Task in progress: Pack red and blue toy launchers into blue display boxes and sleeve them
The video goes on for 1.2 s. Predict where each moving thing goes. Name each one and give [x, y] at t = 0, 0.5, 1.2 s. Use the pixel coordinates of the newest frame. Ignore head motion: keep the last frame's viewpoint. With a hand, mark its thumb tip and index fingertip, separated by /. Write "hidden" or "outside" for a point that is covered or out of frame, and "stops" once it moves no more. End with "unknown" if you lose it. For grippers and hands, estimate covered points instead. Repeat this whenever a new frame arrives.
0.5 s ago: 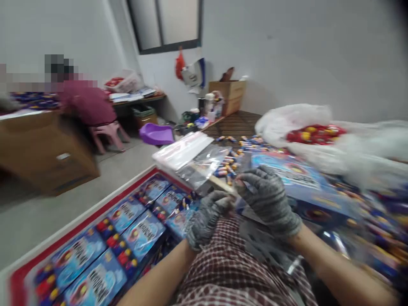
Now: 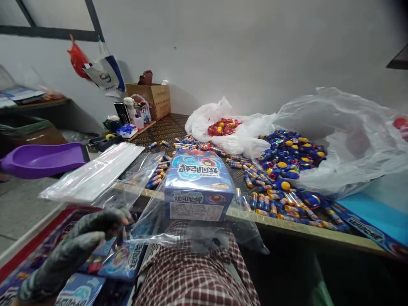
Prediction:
clear plastic sleeve: [198, 219] [194, 215] [193, 201]
left hand: [106, 222]/[117, 218] [176, 212]/[192, 223] [154, 201]/[143, 199]

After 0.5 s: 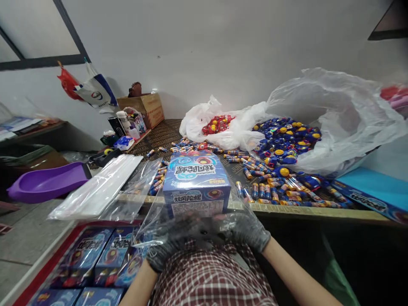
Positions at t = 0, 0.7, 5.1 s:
clear plastic sleeve: [196, 214] [195, 200] hidden
left hand: [178, 213]/[196, 221] [157, 206]/[145, 205] [195, 142]/[196, 142]
right hand: [242, 198]/[226, 213] [237, 206]/[239, 203] [233, 149]/[233, 148]

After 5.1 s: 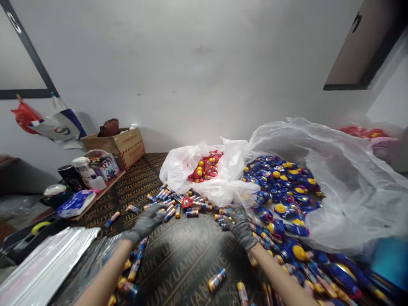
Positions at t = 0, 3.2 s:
left hand: [175, 209]/[177, 205] [170, 225]/[165, 216]
right hand: [226, 215]/[225, 212] [207, 220]/[205, 217]

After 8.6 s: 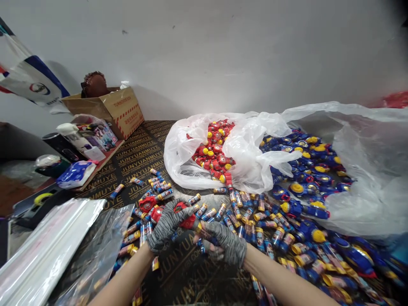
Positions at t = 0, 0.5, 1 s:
red toy launcher: [186, 217] [180, 214] [163, 191]
blue and yellow launcher handle: [205, 229] [195, 223] hidden
left hand: [193, 208]/[191, 209] [184, 200]/[183, 200] [207, 171]/[201, 174]
right hand: [200, 223]/[195, 245] [192, 222]/[192, 226] [220, 192]/[217, 190]

